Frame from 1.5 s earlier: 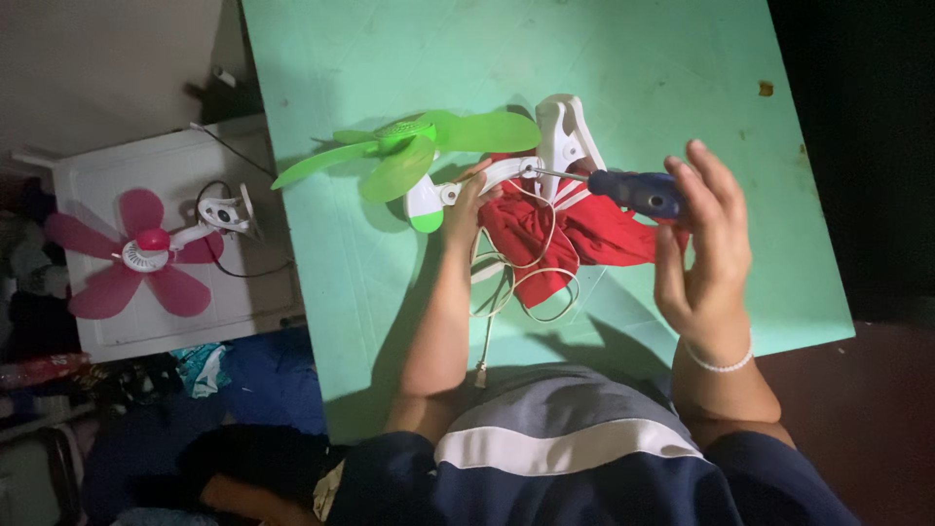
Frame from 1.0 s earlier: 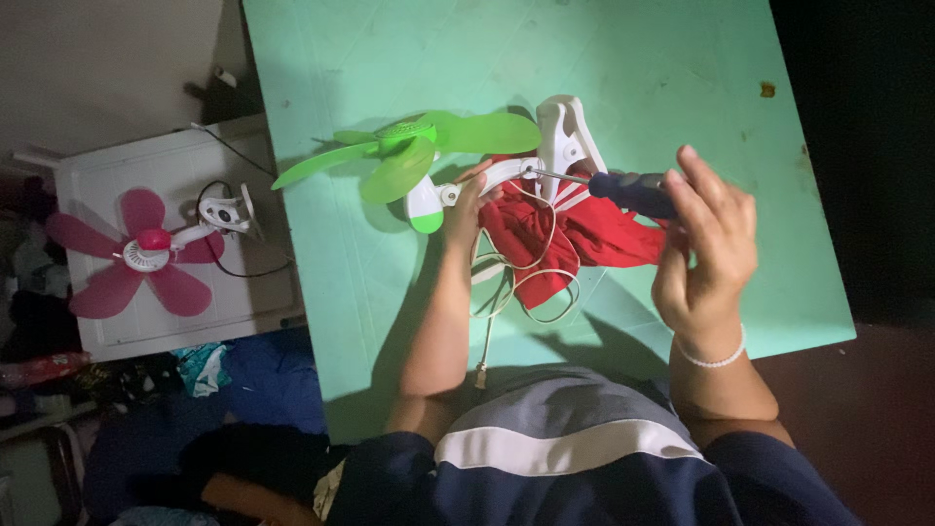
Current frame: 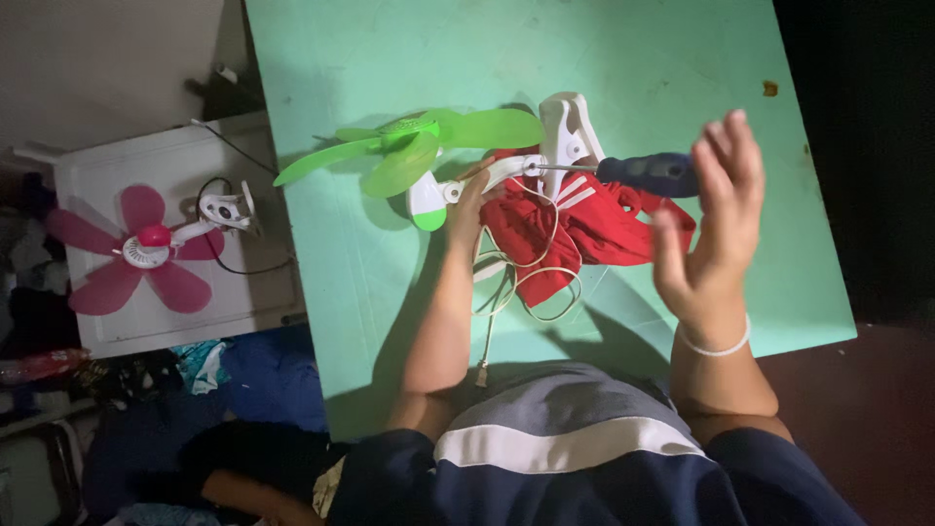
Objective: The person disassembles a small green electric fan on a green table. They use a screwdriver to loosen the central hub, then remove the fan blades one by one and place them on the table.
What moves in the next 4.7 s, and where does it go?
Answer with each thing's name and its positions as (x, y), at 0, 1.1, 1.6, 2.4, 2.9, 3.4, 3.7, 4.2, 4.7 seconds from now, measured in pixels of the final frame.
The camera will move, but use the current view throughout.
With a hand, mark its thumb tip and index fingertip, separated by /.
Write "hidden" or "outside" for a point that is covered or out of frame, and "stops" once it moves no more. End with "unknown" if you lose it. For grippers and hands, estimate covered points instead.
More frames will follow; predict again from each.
blue-handled screwdriver: (628, 172) (630, 175) (631, 193) (634, 193) (735, 174) (664, 161) (637, 162) (619, 168) (619, 168)
green-bladed clip fan: (441, 158) (443, 159) (443, 160) (440, 158) (439, 154) (422, 154) stops
white power cord: (520, 276) (520, 276) (520, 276) (520, 276) (520, 276) (520, 276) (520, 276) (460, 259) (467, 272)
left hand: (487, 174)/(492, 162) (487, 172)/(493, 160) (487, 174)/(494, 160) (482, 174)/(489, 160) (475, 170)/(479, 156) (459, 224)/(459, 209) (381, 203)/(374, 192) (391, 192)/(380, 187) (458, 261)/(462, 249)
right hand: (648, 212)/(707, 150) (682, 199)/(700, 157) (645, 214)/(703, 192) (687, 227)/(686, 194) (771, 225)/(817, 208) (668, 211)/(694, 199) (655, 191)/(672, 181) (513, 268)/(514, 254) (500, 298)/(484, 260)

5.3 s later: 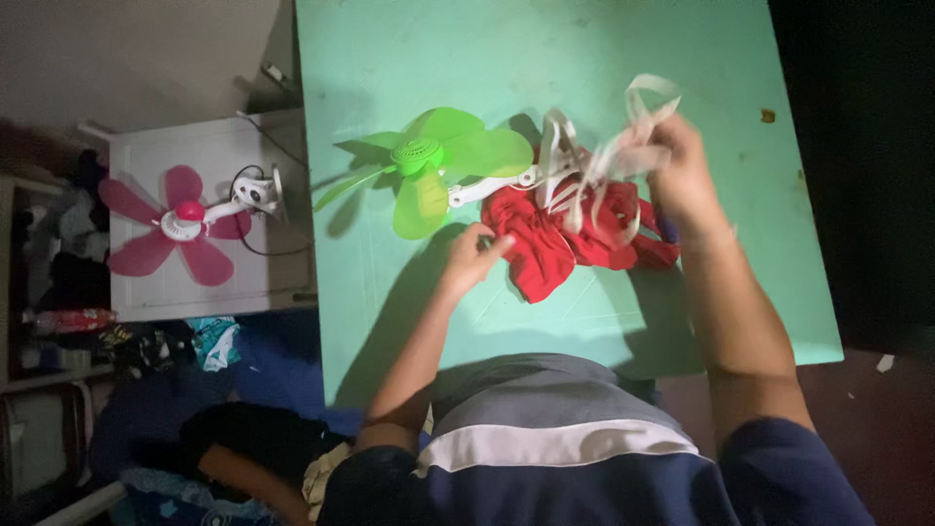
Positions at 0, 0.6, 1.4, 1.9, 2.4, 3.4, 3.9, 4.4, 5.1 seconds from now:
green-bladed clip fan: (446, 168) (446, 168) (457, 143) (479, 153) (481, 155) (435, 161) (454, 164) (491, 160) (507, 157)
red cloth with white stripes: (567, 238) (558, 216) (538, 216) (533, 231) stops
white power cord: (614, 158) (559, 110) (643, 199) stops
left hand: (508, 240)/(494, 238) (514, 238)/(503, 226) (466, 232)/(479, 219) (469, 222)/(444, 194) (459, 167)/(447, 153) (435, 163)/(422, 142) (472, 153)/(472, 127) (493, 145)/(491, 117) (497, 165)/(486, 140)
right hand: (628, 147)/(628, 133) (552, 130)/(565, 55) (580, 123)/(620, 8) (607, 176)/(672, 59) (593, 236)/(686, 116) (661, 196)/(679, 177) (569, 218)/(576, 215) (498, 211)/(492, 214) (520, 206)/(516, 212)

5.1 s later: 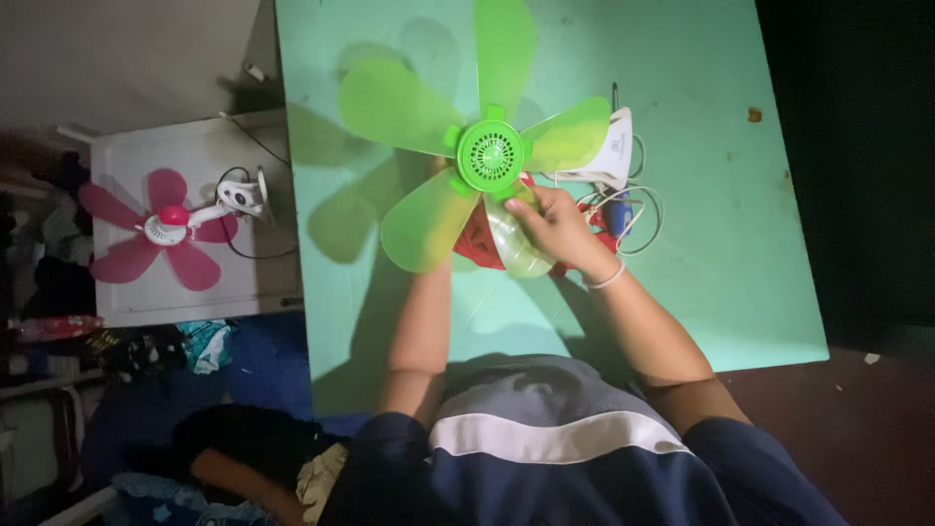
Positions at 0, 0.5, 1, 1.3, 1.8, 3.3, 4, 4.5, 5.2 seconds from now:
green-bladed clip fan: (494, 156) (506, 162) (534, 168) (527, 170) (527, 156) (499, 187) (517, 227) (509, 215) (503, 222)
red cloth with white stripes: (504, 237) (510, 234) (494, 229) (492, 234) (489, 181) (518, 217) (518, 195) (534, 163) (534, 163)
left hand: (484, 164)/(472, 138) (491, 183)/(478, 155) (513, 196)/(493, 157) (483, 176)/(483, 161) (433, 182)/(409, 144) (484, 239)/(469, 168) (479, 197)/(473, 163) (501, 241)/(503, 187) (498, 243)/(488, 186)
right hand: (508, 205)/(504, 211) (533, 210)/(526, 211) (573, 206)/(578, 214) (566, 208)/(564, 212) (553, 200)/(553, 208) (577, 191)/(584, 183) (582, 204)/(586, 195) (577, 162)/(589, 149) (585, 154)/(552, 127)

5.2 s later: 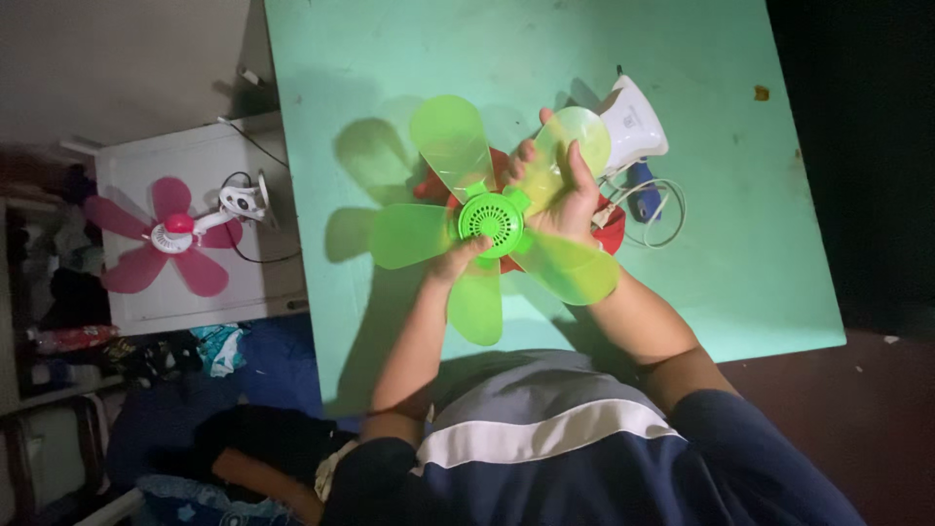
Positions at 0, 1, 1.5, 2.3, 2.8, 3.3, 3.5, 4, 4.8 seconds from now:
green-bladed clip fan: (497, 218) (499, 233) (500, 234) (519, 243) (523, 240) (519, 238) (519, 239) (498, 235) (516, 239)
left hand: (493, 239)/(482, 180) (490, 258)/(478, 210) (491, 260)/(486, 216) (525, 266)/(506, 195) (523, 267)/(518, 199) (521, 266)/(515, 208) (516, 261)/(507, 210) (485, 261)/(488, 220) (503, 265)/(494, 216)
right hand: (577, 144)/(542, 117) (555, 158)/(532, 131) (559, 163)/(557, 121) (518, 211)/(548, 215) (513, 190)/(544, 199) (511, 194)/(541, 199) (513, 197)/(537, 193) (597, 182)/(554, 134) (580, 151)/(559, 116)

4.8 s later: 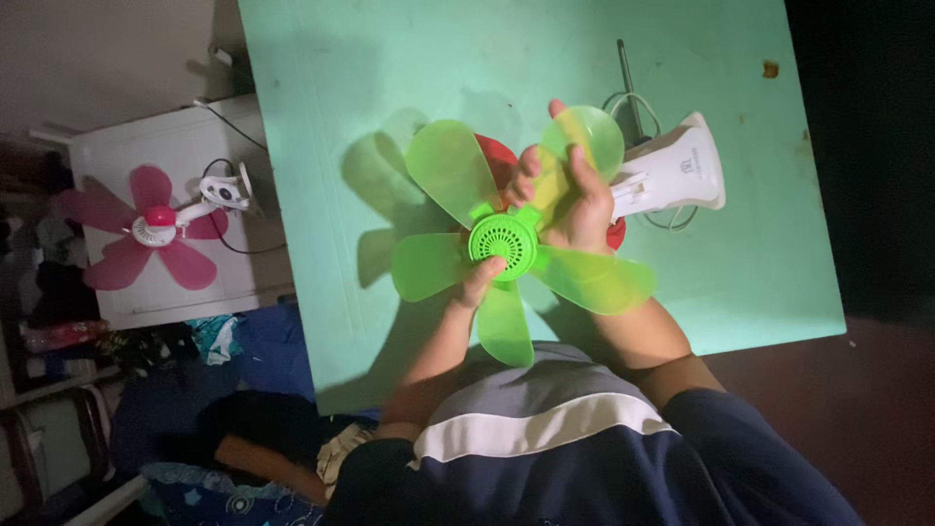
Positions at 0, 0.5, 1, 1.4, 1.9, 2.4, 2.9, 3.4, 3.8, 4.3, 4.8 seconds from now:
green-bladed clip fan: (511, 237) (509, 243) (513, 244) (504, 234) (507, 231) (509, 239) (508, 239) (516, 239) (491, 215) stops
left hand: (499, 262)/(489, 210) (496, 269)/(487, 209) (502, 268)/(482, 211) (493, 255)/(479, 198) (513, 256)/(504, 203) (510, 268)/(505, 219) (506, 268)/(494, 215) (518, 271)/(523, 220) (489, 247)/(510, 165) (498, 246)/(518, 135) (493, 250)/(516, 150)
right hand: (580, 145)/(557, 105) (570, 150)/(546, 109) (596, 152)/(560, 115) (631, 120)/(564, 93) (626, 111)/(543, 98) (566, 123)/(519, 118) (577, 117)/(524, 121) (649, 118)/(628, 76) (753, 136)/(785, 97) (566, 204)/(575, 189) (547, 214)/(570, 196)

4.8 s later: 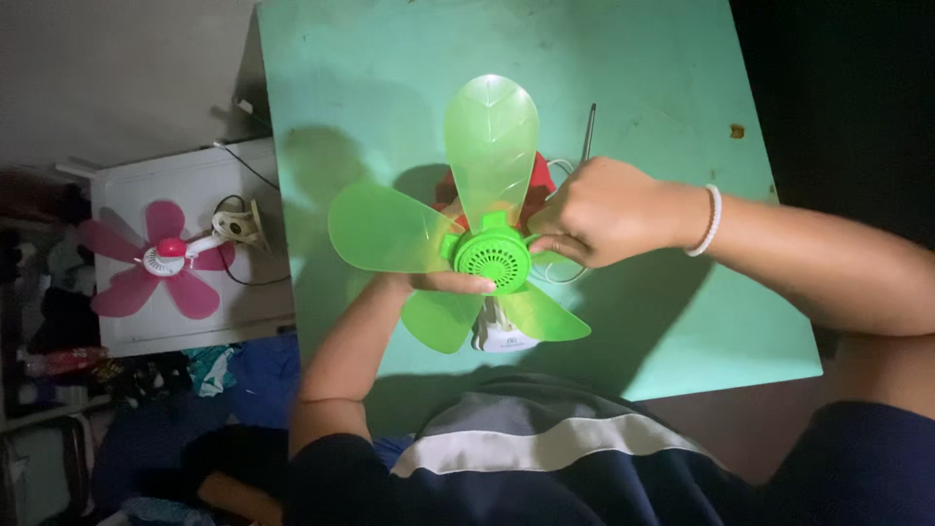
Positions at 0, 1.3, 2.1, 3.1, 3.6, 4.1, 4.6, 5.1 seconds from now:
green-bladed clip fan: (488, 256) (472, 233) (463, 222) (473, 210) (496, 217) (488, 225) (491, 220) (493, 217)
left hand: (492, 289)/(514, 201) (469, 254)/(460, 171) (497, 243)/(446, 159) (481, 191)/(450, 161) (522, 241)/(481, 185) (519, 239)/(473, 186) (515, 236)/(476, 185) (521, 223)/(467, 180)
right hand: (542, 256)/(562, 241) (522, 238)/(540, 220) (488, 246)/(506, 219) (529, 210)/(536, 172) (625, 129)/(584, 207) (637, 191)/(581, 247) (630, 171)/(575, 238) (634, 217)/(594, 140)

